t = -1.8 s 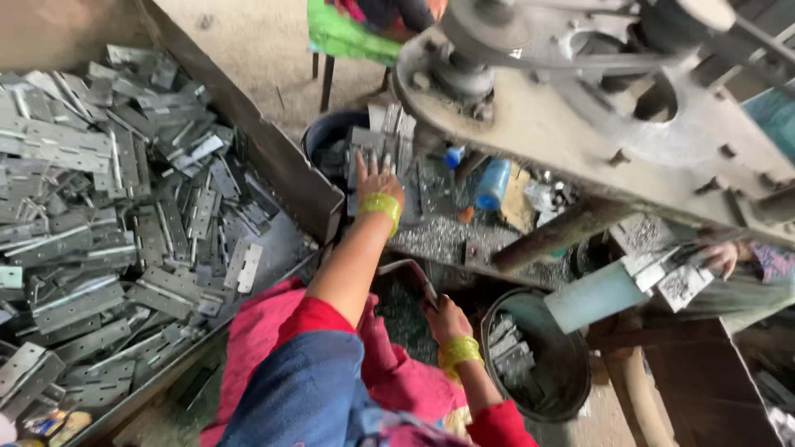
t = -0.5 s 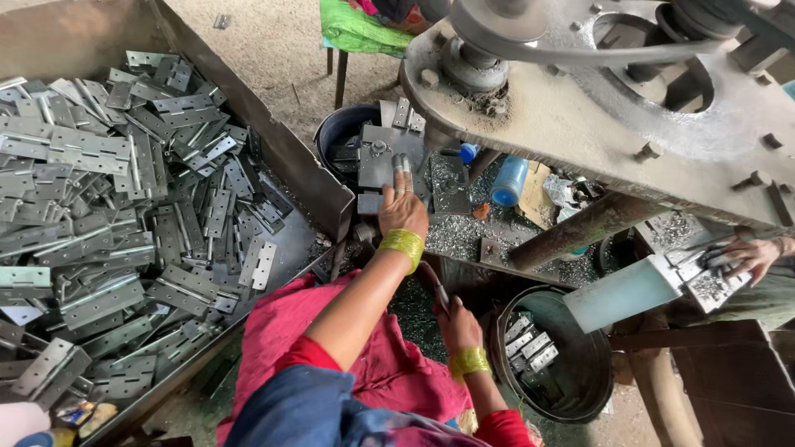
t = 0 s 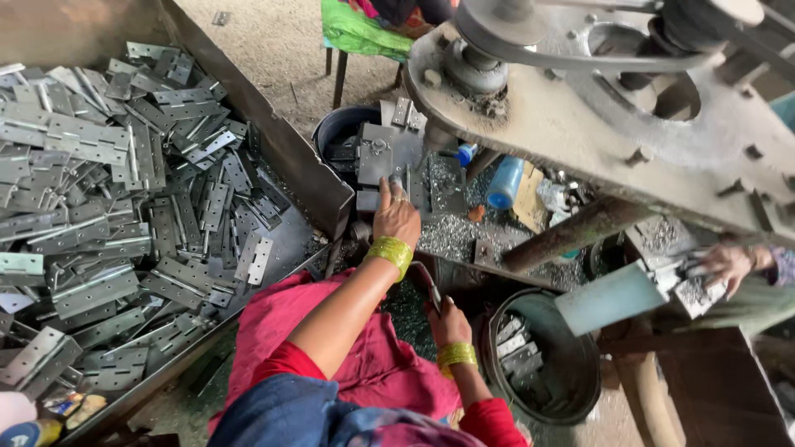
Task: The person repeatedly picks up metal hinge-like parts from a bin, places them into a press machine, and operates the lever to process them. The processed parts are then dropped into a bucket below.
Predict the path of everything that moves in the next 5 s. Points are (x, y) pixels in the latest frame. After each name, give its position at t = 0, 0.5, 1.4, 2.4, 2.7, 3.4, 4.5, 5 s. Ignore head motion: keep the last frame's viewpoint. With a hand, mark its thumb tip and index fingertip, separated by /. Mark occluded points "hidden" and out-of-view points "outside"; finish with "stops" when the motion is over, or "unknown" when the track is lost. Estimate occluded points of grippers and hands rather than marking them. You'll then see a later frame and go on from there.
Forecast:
curved metal press lever: (429, 283) (437, 280) (463, 281) (440, 251) (443, 245) (446, 259) (452, 279) (449, 281)
steel hinge: (407, 186) (416, 170) (441, 150) hidden hidden hidden hidden hidden
steel hinge: (253, 258) (253, 258) (253, 258) (253, 258) (249, 252) (418, 198) (421, 157) (420, 151)
left hand: (413, 219)/(401, 224) (416, 203)/(413, 199) (452, 192)/(446, 178) (297, 242)/(298, 239) (270, 250)/(257, 241) (428, 224)/(418, 206) (423, 189)/(414, 184) (417, 187)/(413, 174)
right hand: (432, 306)/(441, 307) (438, 301)/(451, 304) (465, 310)/(473, 308) (468, 272)/(482, 258) (463, 253)/(477, 245) (446, 274)/(457, 257) (452, 295)/(465, 291) (451, 301)/(462, 298)

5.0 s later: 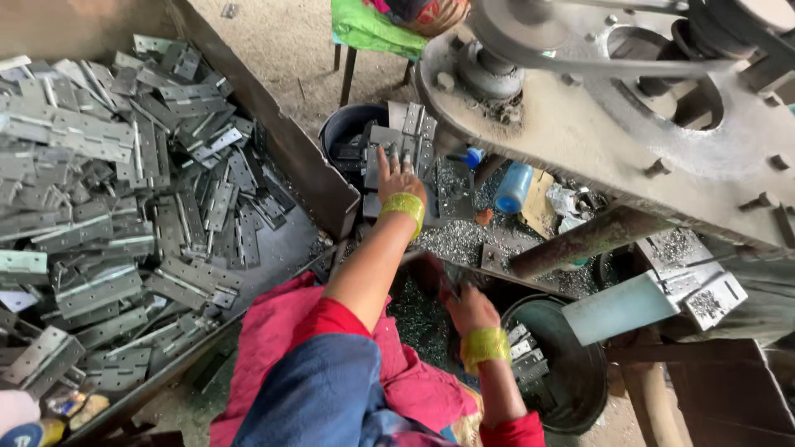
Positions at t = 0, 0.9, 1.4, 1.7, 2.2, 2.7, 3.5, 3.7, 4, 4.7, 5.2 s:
curved metal press lever: (445, 281) (448, 269) (451, 262) (438, 255) (440, 259) (439, 258) (437, 280) (434, 283) (431, 288) (436, 284) (434, 243)
steel hinge: (415, 149) (415, 120) (415, 117) (415, 117) (415, 117) (415, 117) (415, 117) hidden hidden hidden hidden
steel hinge: (455, 189) (455, 189) (444, 180) (413, 207) (416, 207) (414, 196) (412, 176) (414, 172) (411, 161) (408, 148) hidden
left hand: (413, 185)/(409, 172) (411, 195)/(409, 174) (447, 199)/(441, 196) (409, 228)/(408, 206) (424, 224)/(411, 202) (416, 222)/(404, 216) (419, 198)/(408, 182) (413, 203)/(407, 198) (408, 192)/(406, 175) (415, 184)/(410, 166) (224, 203)/(211, 188)
right hand: (445, 301)/(458, 298) (450, 288)/(473, 269) (462, 249)/(476, 240) (455, 258)/(468, 251) (448, 264)/(457, 255) (442, 265)/(454, 257) (435, 303)/(448, 302) (434, 303)/(447, 304) (434, 306)/(447, 305) (436, 310)/(448, 308) (457, 255)/(470, 251)

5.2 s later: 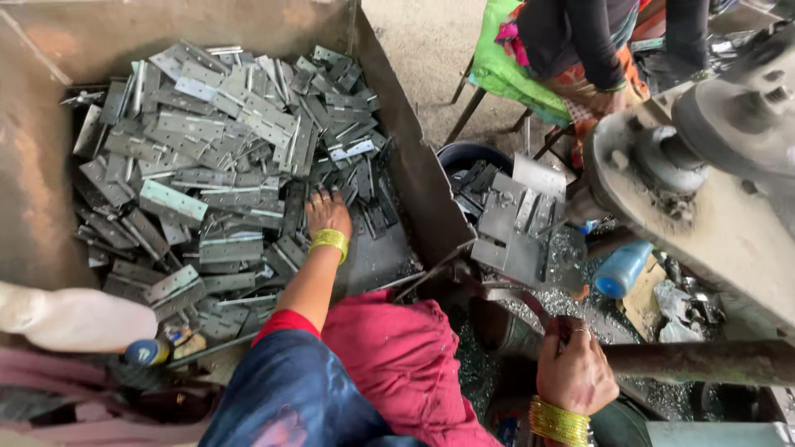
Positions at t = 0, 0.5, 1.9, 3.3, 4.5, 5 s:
curved metal press lever: (532, 304) (536, 304) (534, 322) (509, 343) (536, 334) (536, 331)
steel hinge: hidden (333, 213) (523, 261) (535, 213) (542, 173) (542, 173)
steel hinge: hidden hidden hidden (561, 260) (516, 278) (527, 257)
left hand: (338, 202)/(332, 186) (342, 227)/(344, 225) (502, 278)/(518, 266) (510, 262)/(509, 250) (500, 285)/(511, 276) (526, 280)/(512, 268)
right hand: (554, 326)/(569, 326) (560, 322)/(574, 335) (535, 352)/(551, 345) (507, 369)/(520, 374) (554, 334)/(587, 328) (556, 330)/(576, 329)

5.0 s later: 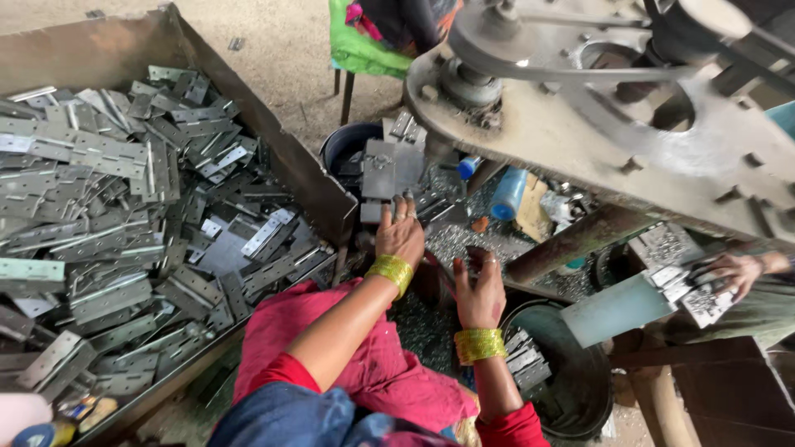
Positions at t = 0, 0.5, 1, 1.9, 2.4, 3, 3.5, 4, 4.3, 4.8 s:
curved metal press lever: (442, 268) (440, 267) (438, 263) (435, 296) (436, 292) (443, 283) (440, 288) (429, 245) (429, 246) (447, 259)
steel hinge: (420, 209) (409, 201) (411, 209) (411, 201) (411, 185) (409, 167) hidden hidden hidden hidden
steel hinge: hidden hidden hidden hidden hidden hidden hidden hidden (253, 254) (417, 213)
left hand: (426, 229)/(413, 224) (413, 215)/(408, 202) (420, 232)/(403, 230) (410, 220)/(403, 213) (415, 212)/(409, 212) (410, 198)/(407, 185) (398, 225)/(397, 207) (281, 255)/(274, 241) (254, 261)/(261, 246) (433, 232)/(433, 216)
right hand: (457, 261)/(473, 254) (456, 257)/(470, 250) (450, 262)/(465, 248) (435, 315)/(449, 319) (437, 311)/(450, 314) (446, 308)/(460, 303) (456, 303)/(468, 293) (453, 249)/(462, 249) (448, 247)/(465, 245) (453, 257)/(460, 251)

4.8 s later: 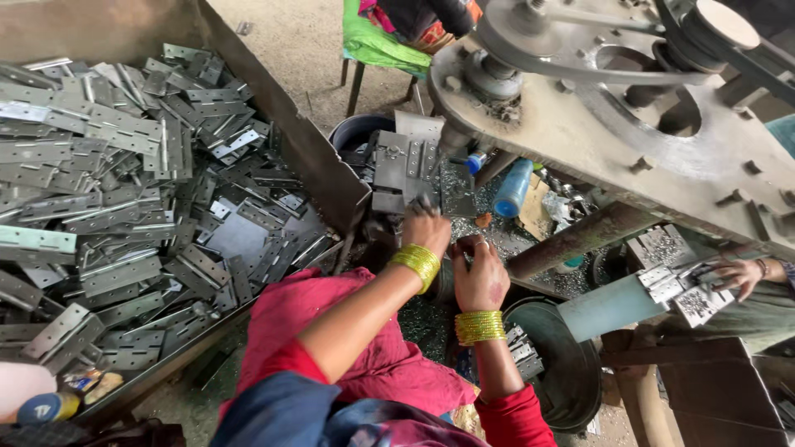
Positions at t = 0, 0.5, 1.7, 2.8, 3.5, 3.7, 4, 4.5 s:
curved metal press lever: (452, 252) (441, 261) (436, 286) (457, 262) (437, 283) (444, 278) (435, 286) (438, 282)
steel hinge: (424, 206) (418, 183) (419, 155) (419, 121) (419, 121) (419, 121) hidden hidden
steel hinge: hidden (454, 206) (454, 206) (433, 189) (416, 191) (417, 192) (415, 194) (420, 174)
left hand: (438, 225)/(439, 210) (421, 218)/(412, 227) (416, 193)/(414, 177) (445, 203)/(442, 203) (417, 209)/(412, 203) (423, 218)/(412, 224) (421, 216)/(419, 214) (416, 201)/(412, 201)
right hand: (458, 250)/(466, 244) (445, 281)/(460, 271) (434, 311)/(446, 313) (472, 241)/(502, 228) (436, 309)/(449, 308) (444, 298)/(455, 295) (434, 307)/(445, 313) (435, 307)/(447, 310)

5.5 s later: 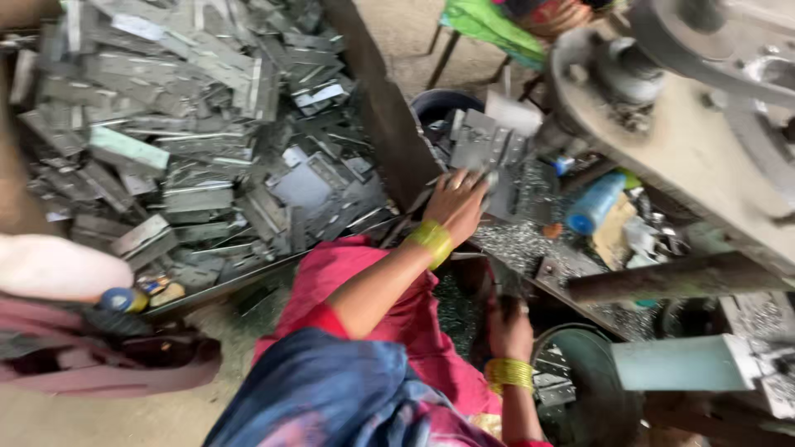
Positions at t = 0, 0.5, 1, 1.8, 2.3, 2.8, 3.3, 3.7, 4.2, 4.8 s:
curved metal press lever: (501, 273) (501, 253) (505, 266) (483, 284) (484, 282) (486, 281) (491, 278) (504, 254) (502, 257) (488, 282)
steel hinge: hidden (337, 206) (491, 194) (495, 170) (499, 160) (501, 145) (512, 123) (519, 109) stops
steel hinge: hidden hidden hidden (533, 198) (533, 198) (533, 198) (533, 198) (507, 202) (491, 199) (495, 184)
left hand: (481, 199)/(489, 177) (333, 212)/(334, 217) (483, 196)/(488, 182) (488, 205)/(481, 201) (490, 195)/(487, 190) (488, 192)/(490, 179) (500, 180)/(497, 166) (497, 215)/(508, 211) (480, 224)/(484, 214) (494, 214)/(486, 210)
right hand: (494, 304)/(506, 307) (528, 268)/(538, 267) (520, 274)/(526, 274) (474, 313)/(487, 313) (479, 310)/(492, 313) (479, 305)/(493, 314) (485, 303)/(500, 306) (521, 258)/(539, 259) (520, 263)/(537, 263) (486, 297)/(500, 302)

